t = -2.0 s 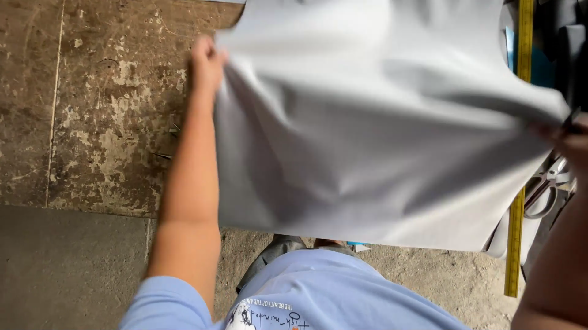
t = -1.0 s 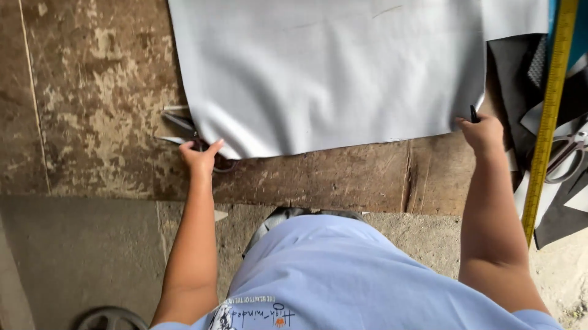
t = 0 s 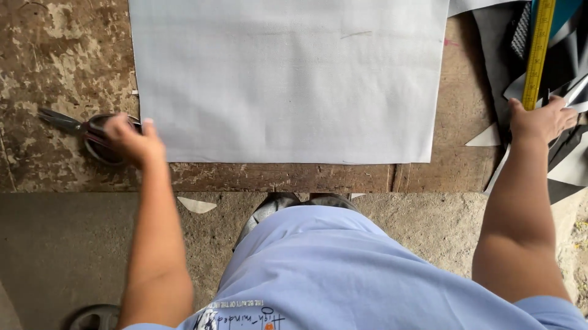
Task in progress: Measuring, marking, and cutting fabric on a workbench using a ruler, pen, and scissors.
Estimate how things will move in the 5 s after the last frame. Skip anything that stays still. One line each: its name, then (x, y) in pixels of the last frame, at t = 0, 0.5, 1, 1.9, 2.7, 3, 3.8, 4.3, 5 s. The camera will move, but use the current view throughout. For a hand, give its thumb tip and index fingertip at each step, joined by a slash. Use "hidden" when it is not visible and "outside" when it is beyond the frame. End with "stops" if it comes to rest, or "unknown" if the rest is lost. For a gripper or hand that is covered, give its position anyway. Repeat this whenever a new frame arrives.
large light grey fabric sheet: (289, 64) (289, 64) (289, 69) outside stops
long yellow ruler: (537, 55) (484, 62) (443, 68) (340, 127) (363, 128) (372, 134) (379, 127) (352, 122) (342, 16)
pen with black cap: hidden hidden hidden (453, 139) (467, 135) (489, 152) (437, 139) (443, 133) (454, 38)
scissors with maroon handles: (87, 130) (74, 125) stops
left hand: (144, 120)/(128, 115) (155, 134)/(134, 119) (162, 126)/(141, 125) (159, 121)/(145, 105) (168, 111)/(148, 97) (162, 118)/(145, 108) (161, 118)/(145, 108) (161, 109)/(151, 99) (138, 17)/(129, 9)

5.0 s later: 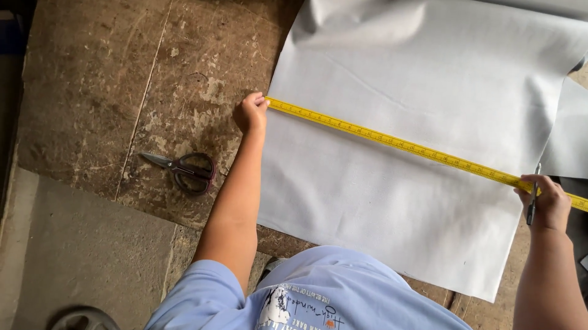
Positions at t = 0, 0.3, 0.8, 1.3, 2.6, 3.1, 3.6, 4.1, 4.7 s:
long yellow ruler: (441, 158) (475, 165) (491, 172) (495, 172) (446, 242) (449, 233) (442, 235) (441, 253) (447, 249)
pen with black cap: (534, 194) (568, 221) (529, 212) (534, 210) outside outside outside (522, 260) (497, 225)
left hand: (266, 103)/(261, 95) (270, 103)/(264, 93) (271, 106)/(261, 96) (268, 104)/(263, 95) (449, 247)/(467, 218) (449, 244)/(463, 210) (446, 245)/(457, 210) (447, 246)/(451, 214) (451, 245)/(454, 214)
right hand: (515, 187)/(523, 176) (566, 183)/(556, 177) (517, 195)/(511, 191) (516, 184)/(513, 186) outside outside outside (494, 240)/(491, 238) (475, 211)/(476, 212)

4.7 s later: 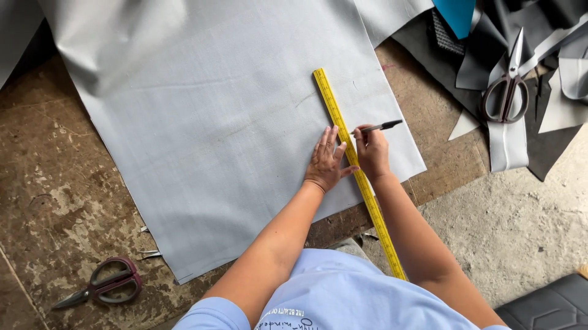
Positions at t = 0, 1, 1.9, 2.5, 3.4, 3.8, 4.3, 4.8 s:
long yellow ruler: (360, 176) (366, 169) (379, 165) (336, 185) (237, 231) (237, 232) (239, 236) (230, 230)
pen with black cap: (377, 127) (398, 106) (383, 122) (408, 268) (301, 314) (291, 324) (263, 227) (241, 193)
left hand: (361, 170)/(344, 144) (368, 168)/(352, 133) (381, 161)/(361, 119) (339, 189)/(313, 152) (227, 213)/(209, 182) (228, 217)/(214, 183) (233, 217)/(217, 184) (228, 220)/(215, 185)
right hand: (355, 129)/(356, 130) (382, 92)/(381, 89) (369, 113)/(363, 115) (389, 254)/(390, 253) (282, 303)/(283, 302) (273, 309)/(274, 306) (240, 222)/(243, 218) (222, 191)/(224, 193)

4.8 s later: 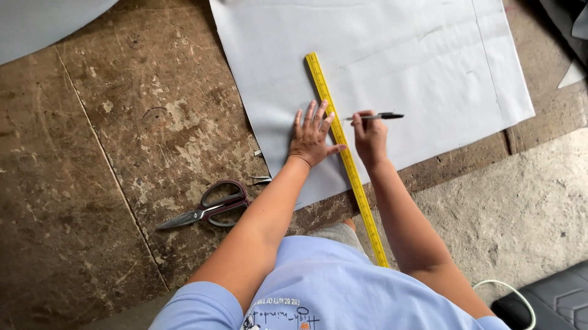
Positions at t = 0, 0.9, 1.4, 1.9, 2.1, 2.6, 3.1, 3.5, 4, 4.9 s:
long yellow ruler: (347, 160) (347, 152) (361, 161) (448, 99) (451, 93) (448, 98) (429, 106) (420, 107) (430, 102) (426, 101)
pen with black cap: (374, 116) (393, 81) (447, 84) (494, 88) (494, 81) (531, 79) (512, 90) (507, 88) (456, 73) (503, 77)
left hand: (349, 148)/(333, 115) (348, 144)/(332, 110) (349, 139)/(330, 116) (329, 136)/(300, 136) (321, 141)/(285, 154) (333, 137)/(294, 150) (332, 139)/(300, 148) (334, 139)/(302, 148) (337, 136)/(303, 148) (337, 133)/(301, 145)
right hand: (353, 115)/(353, 118) (385, 64)/(384, 57) (425, 254)/(433, 244) (479, 86)/(479, 77) (477, 87)/(479, 67) (513, 79)/(511, 68) (494, 90)/(497, 77) (490, 88)/(493, 75) (436, 72)/(426, 66) (487, 80)/(474, 80)

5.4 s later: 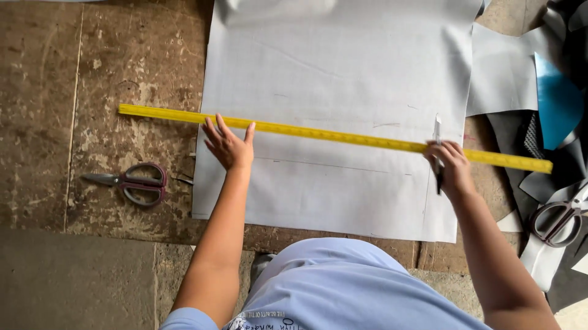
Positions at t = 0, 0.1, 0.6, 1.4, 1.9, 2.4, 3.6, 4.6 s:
long yellow ruler: (335, 137) (310, 119) (279, 105) (275, 102) (297, 102) (288, 101) (451, 155) hidden
pen with black cap: (438, 156) (412, 136) (443, 129) (445, 122) (254, 74) (383, 104) (444, 254) hidden
scissors with maroon handles: (124, 182) (124, 182) (124, 182) (124, 182) (124, 182) (124, 182) (130, 176) (354, 234)
left hand: (254, 126)/(217, 115) (259, 114)/(221, 101) (263, 108)/(221, 95) (265, 106)/(223, 92) (268, 106)/(226, 90) (267, 105)/(224, 91) (154, 183)/(121, 184) (371, 264)/(354, 236)
right hand: (426, 150)/(425, 153) (400, 131)/(400, 133) (422, 125)/(435, 119) (423, 122)/(435, 114) (239, 75)/(236, 74) (369, 102)/(366, 100) (431, 235)/(440, 240) (408, 187)/(399, 170)

